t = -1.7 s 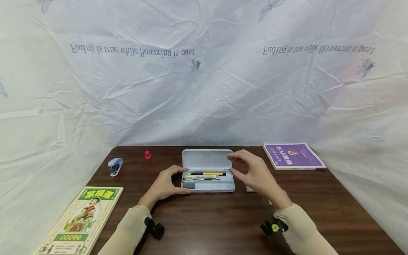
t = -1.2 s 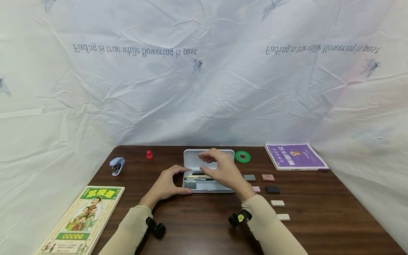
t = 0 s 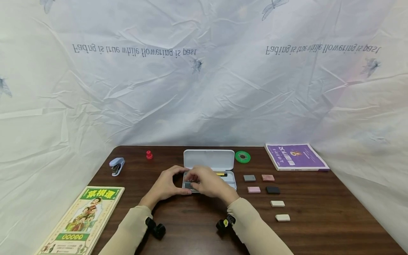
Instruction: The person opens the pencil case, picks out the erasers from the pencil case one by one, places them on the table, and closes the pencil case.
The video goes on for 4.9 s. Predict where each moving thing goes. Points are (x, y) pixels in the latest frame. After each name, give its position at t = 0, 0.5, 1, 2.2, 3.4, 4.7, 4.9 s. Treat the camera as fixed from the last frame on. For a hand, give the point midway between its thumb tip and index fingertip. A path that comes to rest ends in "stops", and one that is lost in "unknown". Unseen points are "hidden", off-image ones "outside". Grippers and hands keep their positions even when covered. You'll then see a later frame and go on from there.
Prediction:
blue-gray eraser: (189, 185) (211, 169) (241, 167) (256, 206) hidden (258, 204) (258, 204)
right hand: (188, 185) (211, 170) (242, 169) (258, 210) (211, 163) (187, 185) (187, 186)

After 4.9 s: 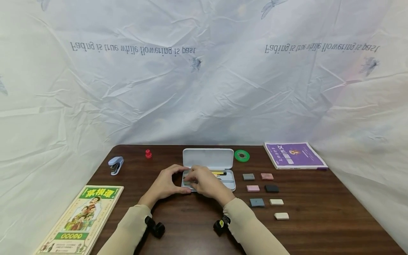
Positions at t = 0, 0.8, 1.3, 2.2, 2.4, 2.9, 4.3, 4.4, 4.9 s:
pale gray-beige eraser: (188, 183) (189, 183) (203, 166) (249, 164) (256, 172) (263, 203) (263, 216) stops
right hand: (186, 185) (187, 184) (202, 169) (250, 168) (257, 176) (263, 208) (254, 176) (248, 170) (233, 166)

